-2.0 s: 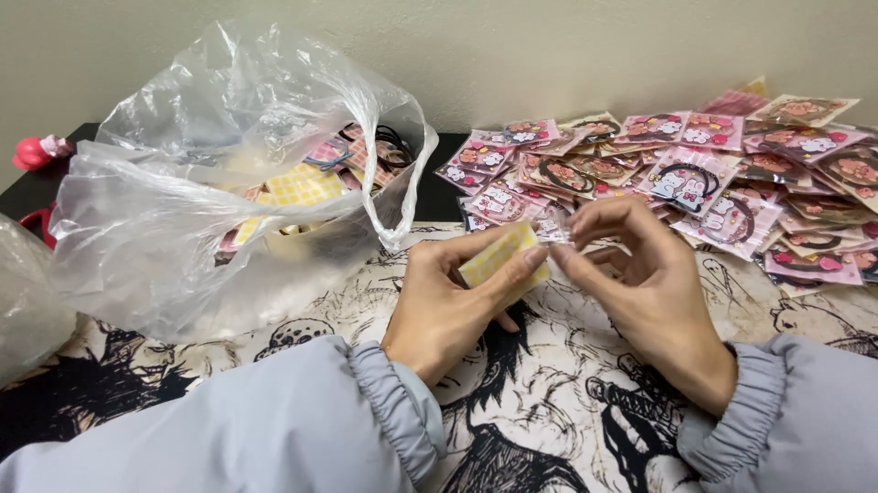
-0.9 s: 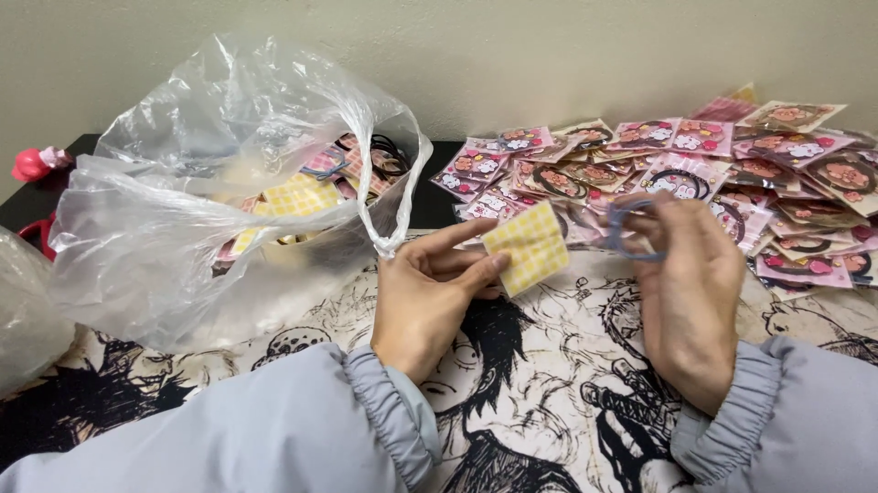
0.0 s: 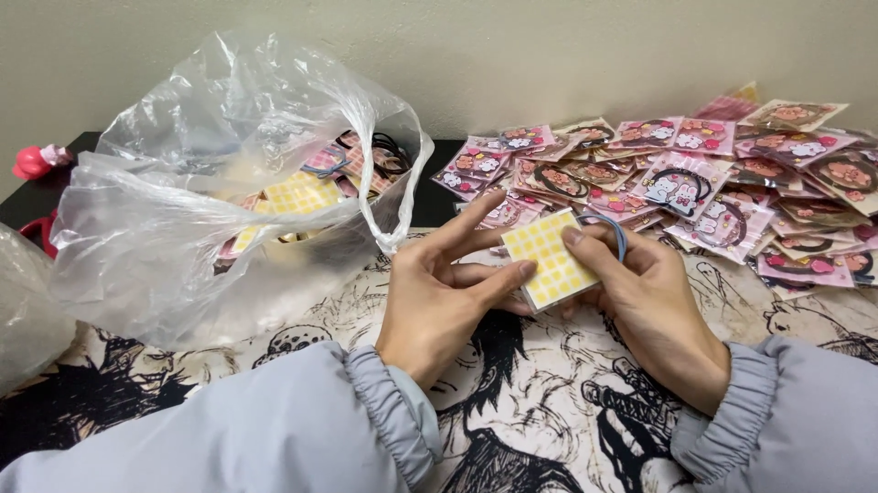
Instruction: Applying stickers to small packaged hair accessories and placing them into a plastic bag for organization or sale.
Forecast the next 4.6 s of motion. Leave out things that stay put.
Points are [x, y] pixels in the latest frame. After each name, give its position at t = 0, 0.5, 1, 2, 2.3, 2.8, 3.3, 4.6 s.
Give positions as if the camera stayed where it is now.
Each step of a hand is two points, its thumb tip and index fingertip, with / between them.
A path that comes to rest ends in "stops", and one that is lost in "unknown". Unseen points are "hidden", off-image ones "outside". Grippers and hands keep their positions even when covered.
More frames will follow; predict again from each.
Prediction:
yellow checkered packet: [551, 259] [521, 305] [519, 310] [525, 287] [517, 295] [522, 291] [510, 293] [549, 279]
light blue hair tie: [601, 238] [571, 262] [569, 263] [601, 217] [558, 262] [560, 259] [540, 257] [558, 248]
left hand: [533, 273]/[502, 190] [516, 254]/[515, 220] [523, 263]/[520, 221] [514, 252]/[519, 244] [523, 255]/[522, 239] [530, 264]/[524, 243] [533, 271]/[520, 245] [444, 272]/[459, 244]
right hand: [573, 239]/[561, 251] [543, 278]/[529, 282] [544, 277]/[528, 281] [584, 237]/[559, 208] [551, 262]/[515, 231] [559, 269]/[510, 244] [545, 280]/[506, 282] [595, 235]/[568, 240]

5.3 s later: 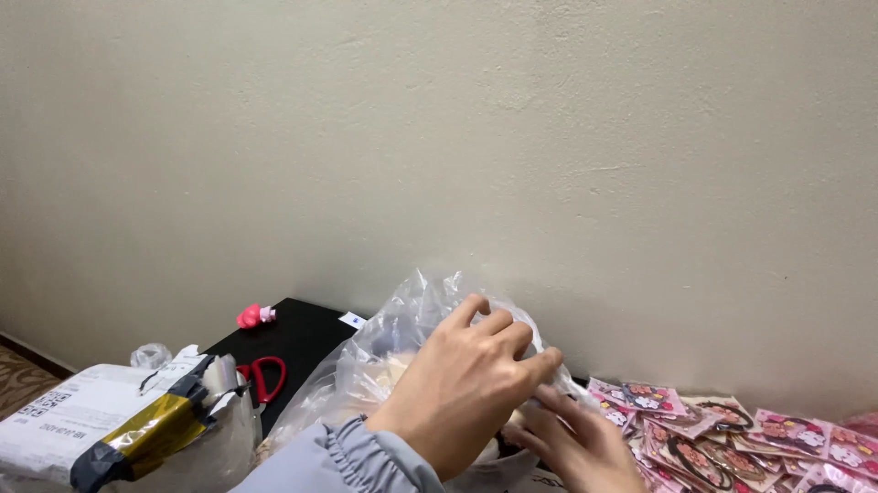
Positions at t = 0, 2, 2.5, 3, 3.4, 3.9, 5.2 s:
left hand: [515, 374]/[538, 372] outside outside outside outside outside outside
right hand: [524, 412]/[514, 398] outside outside outside/[735, 483] outside/[745, 485] outside/[755, 470] outside

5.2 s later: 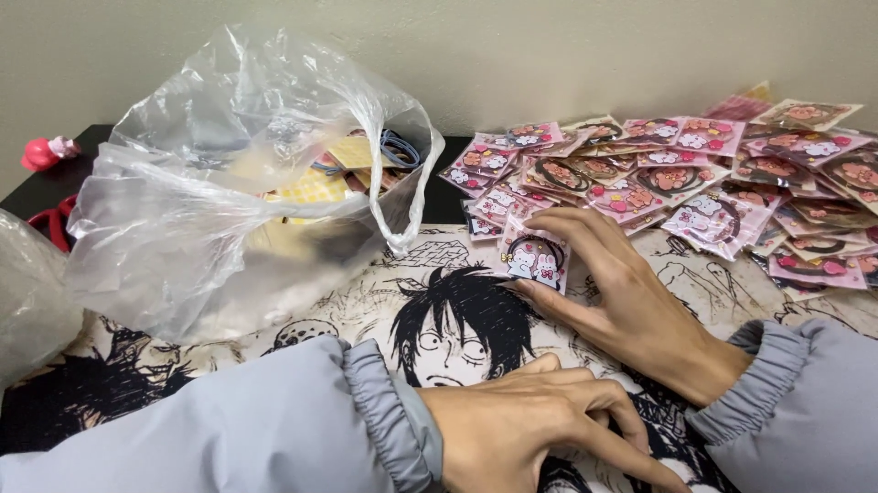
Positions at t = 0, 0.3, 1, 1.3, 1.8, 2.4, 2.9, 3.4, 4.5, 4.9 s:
pink bunny packet with checkered back: [535, 256] [535, 257] [533, 260] [540, 247] [518, 268] [489, 258] [491, 251] [496, 254] [499, 254] [508, 261]
dark navy hair tie: [534, 257] [534, 258] [533, 260] [540, 249] [520, 268] [492, 258] [491, 252] [498, 255] [500, 256] [508, 262]
left hand: [568, 492]/[676, 482] outside outside [591, 335]/[597, 332] [527, 274]/[509, 215] [501, 251]/[470, 213] [483, 242]/[463, 210] [509, 265]/[486, 214] [506, 245]/[507, 233] [512, 252]/[518, 251]
right hand: [526, 296]/[527, 224] [525, 296]/[526, 223] [526, 296]/[526, 225] [531, 304]/[537, 214] [526, 317]/[520, 228] [514, 378]/[495, 366] outside/[444, 476] outside/[440, 483] outside/[441, 476] outside/[441, 478]

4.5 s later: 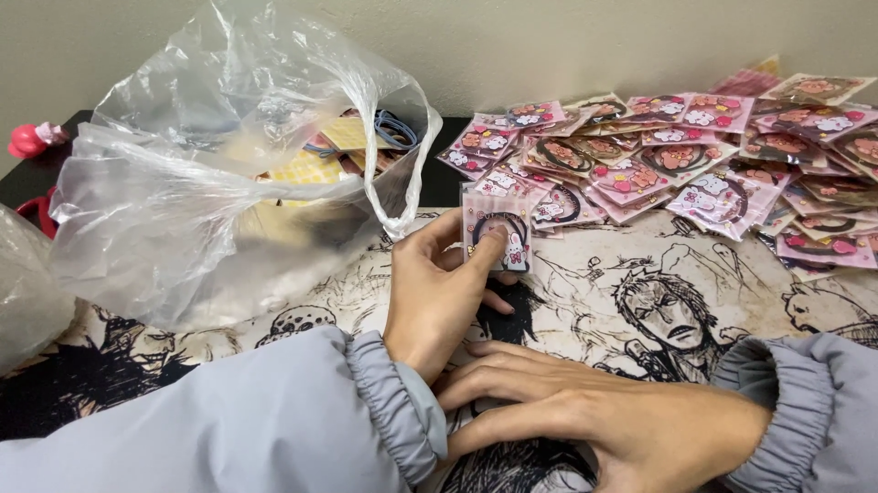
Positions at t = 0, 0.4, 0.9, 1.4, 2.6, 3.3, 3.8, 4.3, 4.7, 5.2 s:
pink bunny packet with checkered back: [497, 234] [505, 241] [513, 251] [518, 253] [519, 253] [513, 241] [524, 244] [536, 249] stops
dark navy hair tie: [498, 237] [506, 243] [516, 252] [521, 254] [522, 255] [516, 242] [525, 247] [537, 252] stops
left hand: [505, 227]/[506, 215] [511, 234]/[518, 233] [522, 230]/[528, 243] [529, 228]/[532, 244] [528, 228]/[533, 249] [519, 253]/[525, 233] [527, 240]/[529, 245] [542, 231]/[533, 257] [532, 229]/[526, 256] [535, 228]/[529, 263]

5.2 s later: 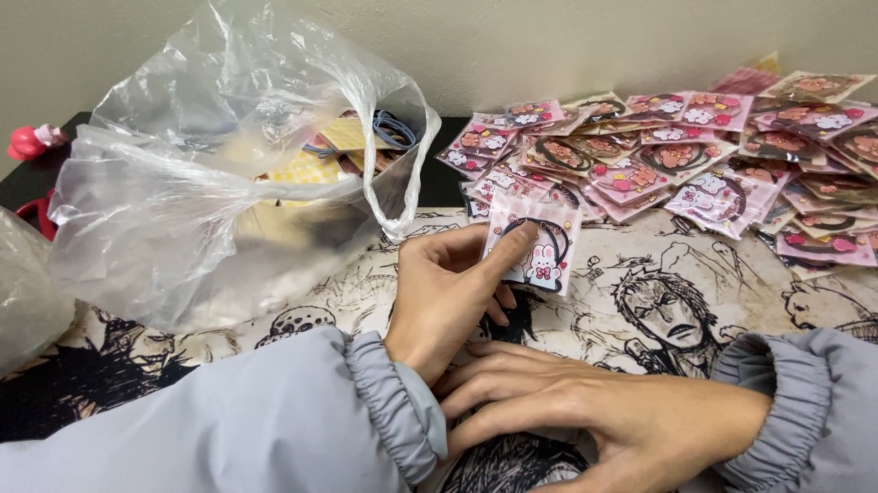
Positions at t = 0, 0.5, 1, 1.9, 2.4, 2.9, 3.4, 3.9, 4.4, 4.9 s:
pink bunny packet with checkered back: [532, 245] [515, 209] [533, 228] [546, 216] [543, 239] [549, 221] [563, 217] [557, 216] [539, 221] [552, 230]
dark navy hair tie: [534, 248] [515, 213] hidden hidden [544, 243] [549, 215] [594, 211] [636, 207] [677, 203] [630, 237]
left hand: [533, 227]/[527, 262] [518, 217]/[523, 215] [515, 226]/[511, 196] [537, 252]/[526, 215] [552, 263]/[558, 223] [533, 245]/[539, 211] [527, 245]/[534, 207] [525, 245]/[525, 206] [512, 232]/[485, 189] [530, 243]/[494, 180]
right hand: outside/[440, 457] [506, 355]/[476, 372] [572, 234]/[547, 233] [582, 216]/[605, 172] [563, 248]/[562, 200] [578, 212]/[586, 174] [629, 184]/[635, 173] [615, 198]/[596, 184] [689, 151]/[679, 164] [578, 215]/[560, 237]

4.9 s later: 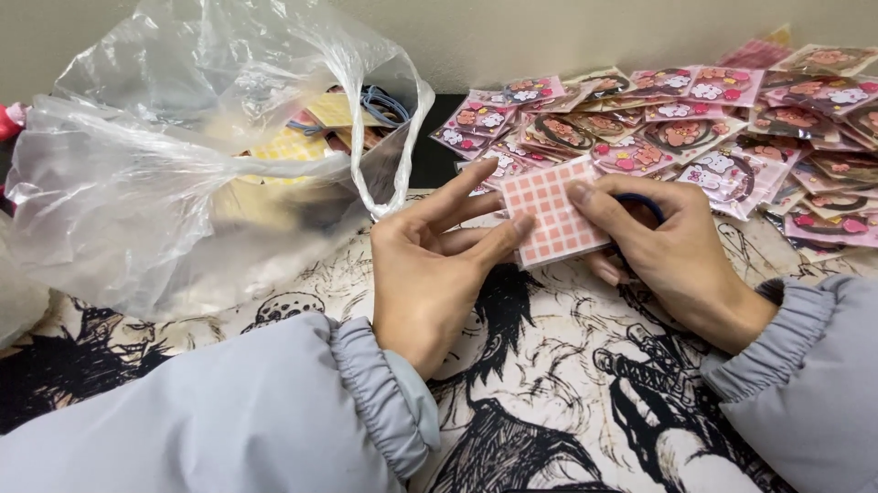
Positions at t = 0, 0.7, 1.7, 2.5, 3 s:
pink bunny packet with checkered back: [554, 212] [510, 270] [532, 276] [529, 265] [549, 258]
dark navy hair tie: [637, 219] [579, 396] [551, 292] [534, 238] [548, 239]
left hand: [531, 226]/[493, 159] [499, 214]/[504, 195] [523, 240]/[531, 218] [519, 224]/[516, 185] [529, 220]/[523, 160]
right hand: [582, 197]/[562, 220] outside/[488, 452] [568, 251]/[554, 228] [565, 220]/[539, 223] [591, 194]/[560, 221]

